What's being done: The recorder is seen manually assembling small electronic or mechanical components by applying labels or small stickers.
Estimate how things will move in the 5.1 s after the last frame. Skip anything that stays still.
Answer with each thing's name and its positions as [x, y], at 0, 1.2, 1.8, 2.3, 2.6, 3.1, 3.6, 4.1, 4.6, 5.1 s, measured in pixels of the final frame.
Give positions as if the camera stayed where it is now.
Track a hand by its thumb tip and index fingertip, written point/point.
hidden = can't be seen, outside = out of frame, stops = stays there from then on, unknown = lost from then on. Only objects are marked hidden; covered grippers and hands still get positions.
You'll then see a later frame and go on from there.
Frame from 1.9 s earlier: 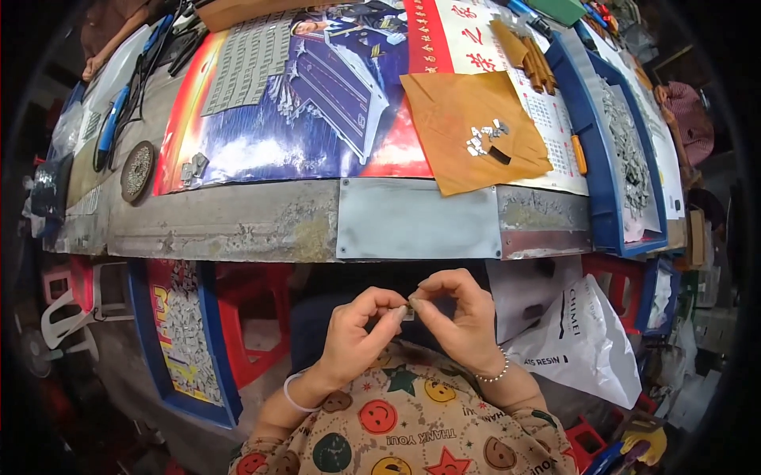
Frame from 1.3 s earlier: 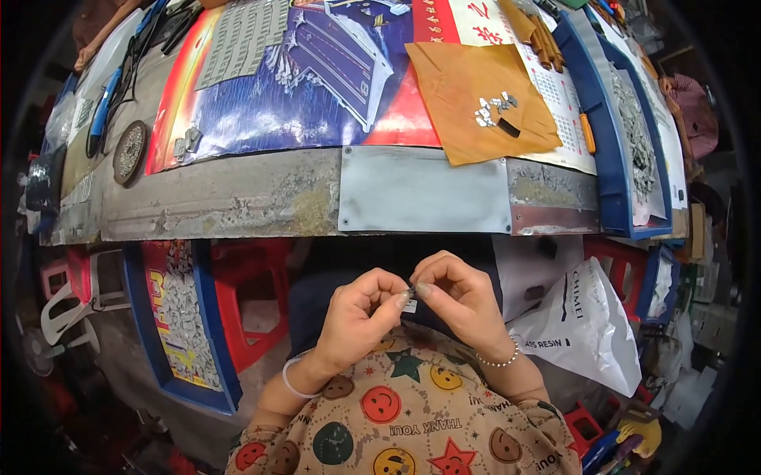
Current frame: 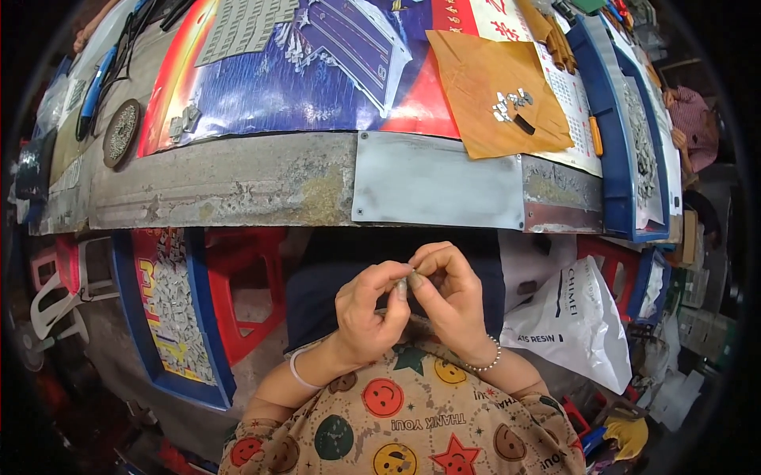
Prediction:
small grey rectangular component: [402, 289] [411, 291] [397, 292] [299, 64] [296, 36] hidden hidden hidden hidden hidden
left hand: [400, 285]/[401, 266] [397, 289]/[398, 256] [383, 282]/[389, 253] [350, 269]/[349, 241] [336, 270]/[333, 247] [340, 270]/[339, 248] [349, 263]/[350, 243] [240, 235]/[238, 221] [171, 136]/[172, 123] [177, 128]/[179, 121]
right hand: [414, 280]/[420, 273] [423, 289]/[423, 272] [414, 300]/[410, 280] [313, 71]/[320, 60] [304, 36]/[312, 30] [301, 26]/[309, 18] unknown

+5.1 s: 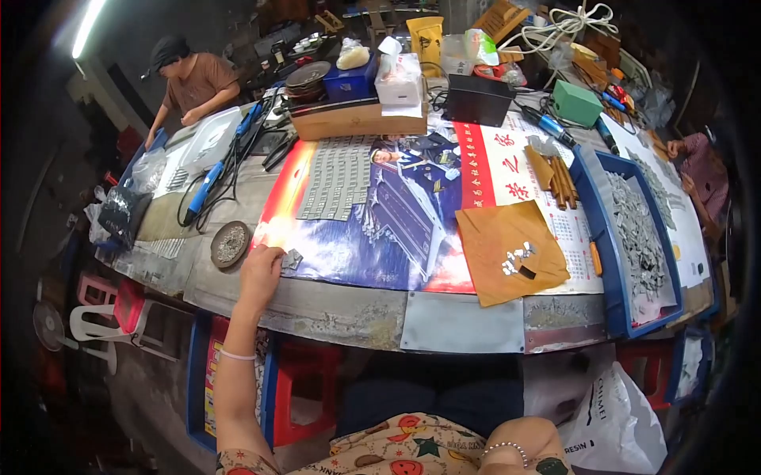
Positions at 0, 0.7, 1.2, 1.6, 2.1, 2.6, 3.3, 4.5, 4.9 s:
small grey rectangular component: hidden hidden [349, 349] [431, 408] [442, 398] [445, 390] [416, 393] [430, 402] [420, 399]
left hand: [277, 260]/[279, 255] [274, 259]/[273, 245] [338, 349]/[330, 312] [425, 400]/[432, 365] [431, 392]/[438, 369] [438, 393]/[444, 378] [405, 394]/[406, 370] [420, 400]/[425, 382] [411, 399]/[415, 381]
right hand: outside [449, 451]/[455, 447] [423, 414]/[419, 398] [438, 411]/[434, 397] [449, 404]/[450, 396] [452, 387]/[456, 386] [436, 379]/[428, 381] [523, 264]/[526, 260] [512, 254]/[514, 250]

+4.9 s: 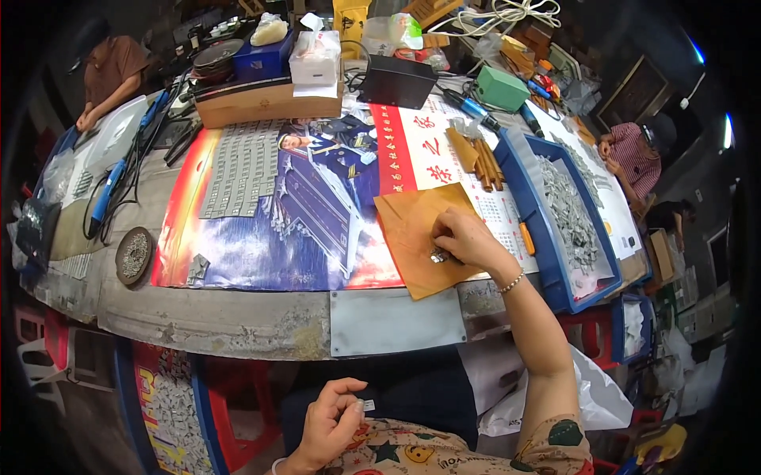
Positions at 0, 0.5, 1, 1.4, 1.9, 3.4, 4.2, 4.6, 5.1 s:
small grey rectangular component: [367, 405] [370, 404] [382, 403] [389, 402] [386, 405] [362, 369] [350, 370] [343, 369] [343, 385]
tiny shiny metal insert: hidden [454, 219] [453, 229] [449, 232] [444, 232] [364, 356] hidden hidden hidden
left hand: [358, 407]/[357, 387] [358, 405]/[361, 388] [372, 402]/[378, 389] [380, 403]/[386, 390] [378, 405]/[386, 394] [355, 362]/[359, 363] [341, 373]/[333, 351] [339, 378]/[331, 359] [337, 393]/[330, 378]
right hand: [441, 240]/[443, 236] [455, 224]/[451, 217] [454, 230]/[451, 228] [450, 235]/[445, 227] [448, 232]/[441, 230] [373, 354]/[370, 349] [362, 373]/[365, 368] [355, 372]/[357, 369] [350, 386]/[345, 377]

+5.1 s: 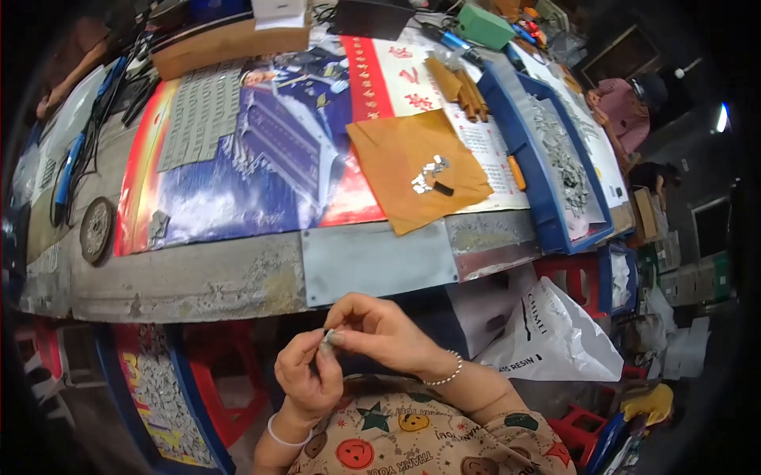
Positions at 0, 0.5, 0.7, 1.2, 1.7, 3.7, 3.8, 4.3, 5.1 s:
small grey rectangular component: [327, 337] [361, 351] [366, 354] [367, 354] [367, 351] [319, 203] [313, 184] [239, 140] hidden
left hand: [321, 347]/[311, 330] [345, 352]/[336, 322] [355, 356]/[346, 324] [357, 356]/[349, 326] [356, 352]/[350, 323] [323, 331]/[324, 307] [325, 330]/[325, 307] [318, 330]/[322, 311] [331, 343]/[335, 326]
right hand: [334, 338]/[328, 327] [372, 343]/[359, 340] [373, 350]/[365, 343] [377, 353]/[366, 343] [375, 350]/[367, 340] [337, 224]/[337, 206] [327, 199]/[330, 183] [249, 141]/[256, 132] [241, 139]/[245, 134]

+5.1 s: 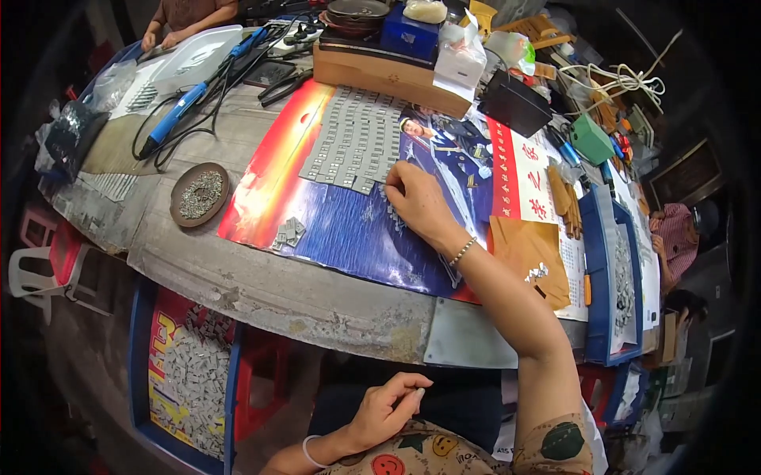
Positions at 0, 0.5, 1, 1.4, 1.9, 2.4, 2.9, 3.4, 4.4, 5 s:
small grey rectangular component: hidden hidden hidden hidden hidden hidden hidden [454, 402] [460, 419] [452, 419]
left hand: [420, 395]/[427, 381] [336, 360]/[339, 346] [282, 241]/[282, 216] [282, 229]/[286, 215] [283, 210]/[281, 198] [299, 228]/[291, 210] [303, 232]/[300, 218] [444, 406]/[453, 369] [453, 425]/[463, 387] [451, 410]/[455, 402]
right hand: [393, 188]/[398, 185] [433, 338]/[432, 331] [462, 361]/[467, 357] stops

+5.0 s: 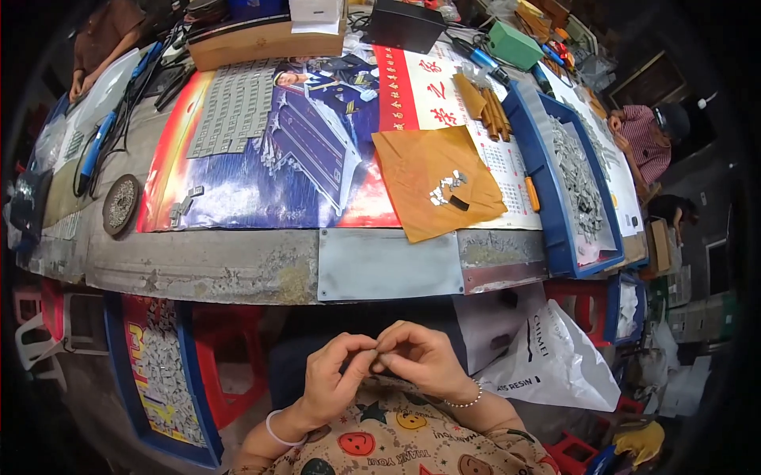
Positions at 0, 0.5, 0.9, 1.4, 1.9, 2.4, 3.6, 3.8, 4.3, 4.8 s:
small grey rectangular component: [377, 365] [368, 366] [369, 364] [372, 366] [379, 364] [365, 352] [358, 360] [356, 358] [347, 350] [346, 358]
tiny shiny metal insert: hidden hidden hidden [435, 187] [431, 182] [361, 335] [357, 349] hidden hidden hidden
left hand: [371, 354]/[373, 344] [356, 364]/[362, 356] [356, 363]/[364, 356] [360, 363]/[368, 356] [372, 364]/[375, 355] [355, 349]/[357, 338] [349, 355]/[352, 352] [345, 353]/[346, 338] [341, 354]/[335, 334] [339, 356]/[331, 341]
right hand: [385, 361]/[383, 351] [443, 205]/[441, 197] [441, 200]/[439, 196] [438, 188]/[441, 188] [438, 179]/[440, 179] [383, 333]/[366, 327] [360, 343]/[366, 344] [362, 345]/[370, 344] [359, 350]/[365, 346] [355, 352]/[361, 346]

